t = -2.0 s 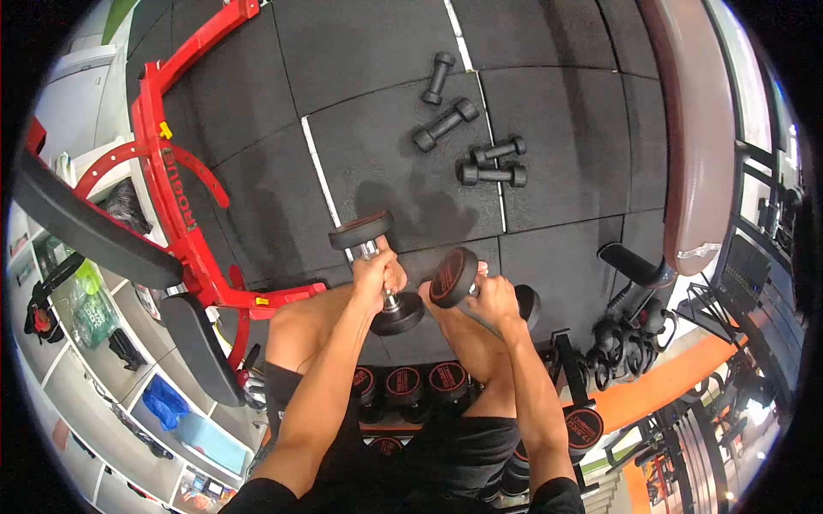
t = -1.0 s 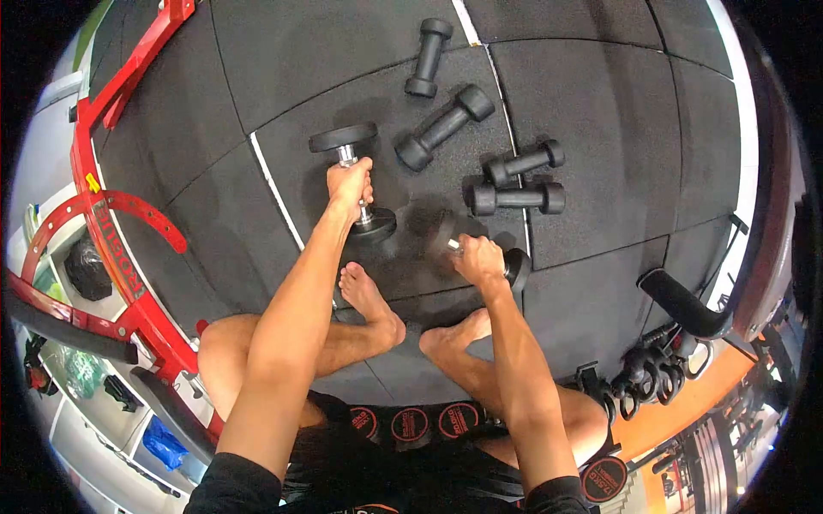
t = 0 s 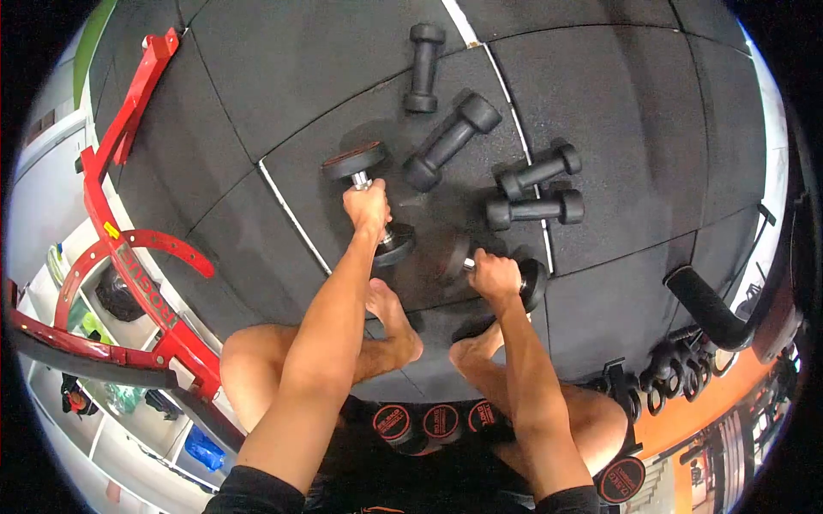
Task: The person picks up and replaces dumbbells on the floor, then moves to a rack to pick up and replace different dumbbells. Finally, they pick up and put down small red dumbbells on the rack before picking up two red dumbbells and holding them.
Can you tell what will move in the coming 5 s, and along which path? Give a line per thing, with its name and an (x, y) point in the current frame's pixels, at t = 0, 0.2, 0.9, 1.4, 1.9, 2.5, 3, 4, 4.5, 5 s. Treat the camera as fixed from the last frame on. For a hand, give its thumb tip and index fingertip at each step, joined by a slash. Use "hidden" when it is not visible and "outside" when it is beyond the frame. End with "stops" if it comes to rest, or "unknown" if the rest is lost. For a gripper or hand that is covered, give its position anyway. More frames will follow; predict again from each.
left hand: (381, 181)/(380, 192) (385, 176)/(379, 191) (422, 434)/(345, 359) outside unknown
right hand: (472, 270)/(481, 263) (473, 269)/(482, 262) (522, 438)/(551, 406) outside outside outside outside outside outside outside

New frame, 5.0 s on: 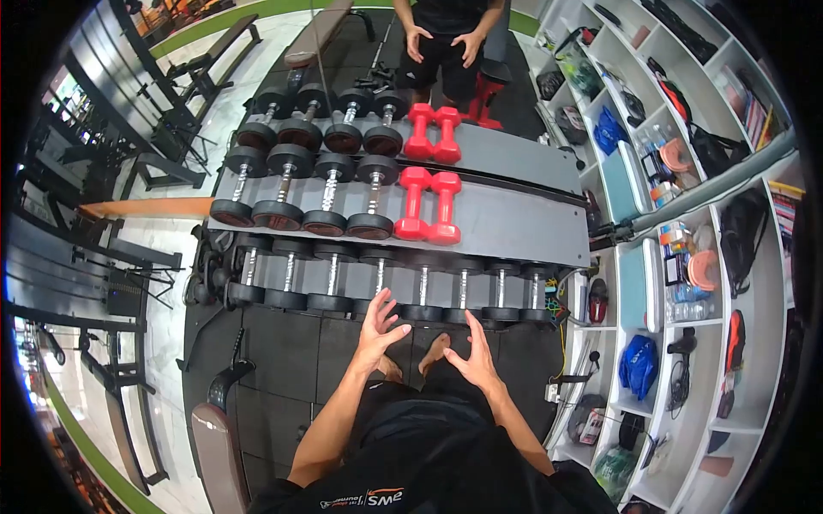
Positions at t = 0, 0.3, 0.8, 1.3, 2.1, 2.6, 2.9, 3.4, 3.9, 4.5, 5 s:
left hand: (407, 329)/(387, 291) (425, 305)/(401, 264) (458, 275)/(431, 239) (439, 233)/(427, 193) (429, 217)/(416, 181) (429, 214)/(417, 183) (427, 214)/(416, 183) (428, 214)/(417, 184) (424, 205)/(403, 193) (426, 195)/(423, 201) (424, 195)/(421, 201)
right hand: (447, 352)/(471, 312) (466, 328)/(490, 292) (501, 293)/(519, 257) (475, 262)/(494, 222) (428, 201)/(455, 197) (434, 194)/(434, 201) stops

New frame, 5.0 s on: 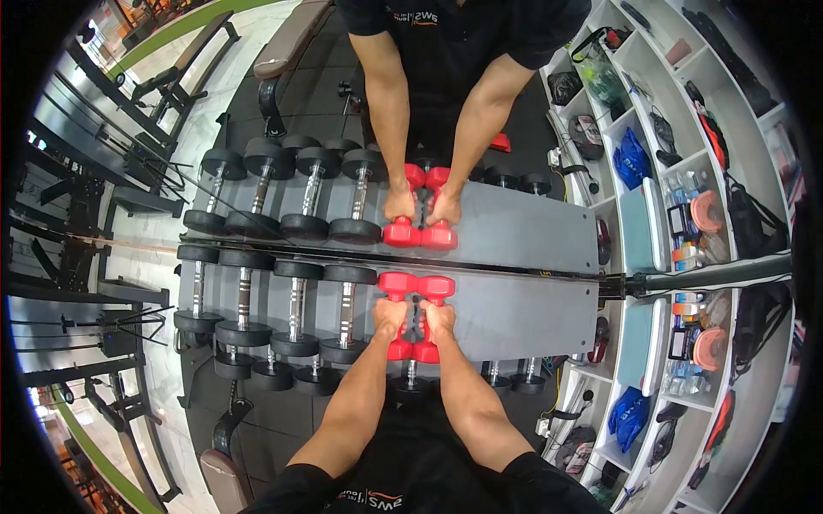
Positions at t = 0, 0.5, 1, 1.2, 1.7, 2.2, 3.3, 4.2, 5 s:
red hex dumbbell: (395, 315) (395, 316) (396, 315) (395, 316) (393, 317) (390, 337) (366, 424) outside outside
red hex dumbbell: (432, 319) (432, 318) (433, 319) (432, 320) (432, 319) (432, 320) (432, 321) (452, 383) (370, 496)
left hand: (408, 305)/(405, 310) (408, 302)/(405, 310) (409, 303)/(405, 310) (409, 303)/(405, 310) (408, 305)/(405, 310) (408, 326)/(403, 333) (375, 410)/(374, 413) (367, 509)/(369, 508) outside
right hand: (421, 303)/(422, 310) (420, 304)/(423, 308) (421, 304)/(425, 310) (422, 304)/(425, 309) (422, 305)/(423, 310) (422, 306)/(423, 311) (421, 307)/(424, 311) (436, 383)/(439, 381) (369, 498)/(355, 495)

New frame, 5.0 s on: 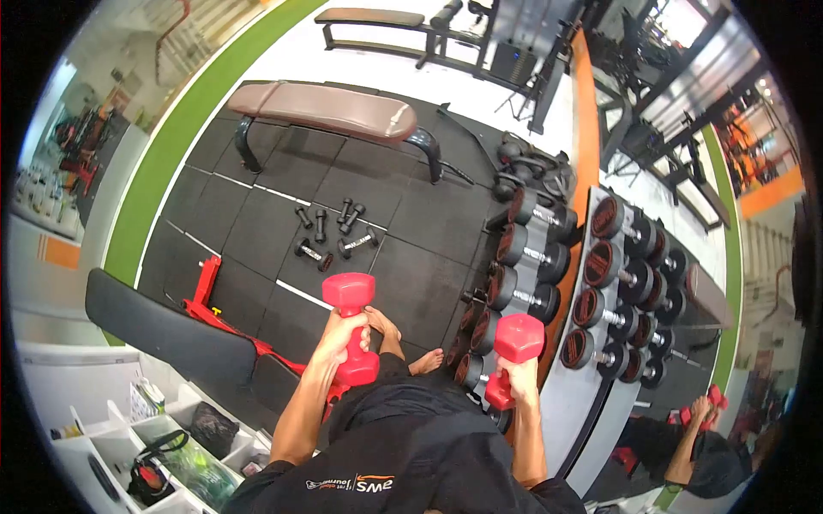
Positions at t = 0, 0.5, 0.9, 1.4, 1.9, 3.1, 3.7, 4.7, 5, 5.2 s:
red hex dumbbell: (352, 330) (274, 289) (255, 279) (269, 240) (281, 203) (232, 148) (240, 177) (275, 225) stops
red hex dumbbell: (512, 365) (433, 268) (377, 222) (402, 156) (394, 123) (297, 84) (286, 127) (321, 193) stops
left hand: (368, 316)/(367, 317) (281, 275)/(279, 275) (256, 263)/(256, 265) (269, 226)/(268, 233) (281, 194)/(280, 196) (233, 141)/(233, 145) (244, 170)/(242, 174) (276, 221)/(276, 222) stops
right hand: (496, 358)/(503, 344) (421, 265)/(425, 265) (371, 215)/(377, 216) (390, 157)/(395, 157) (384, 123)/(387, 122) (290, 88)/(292, 88) (281, 130)/(284, 129) (318, 199)/(319, 197) stops

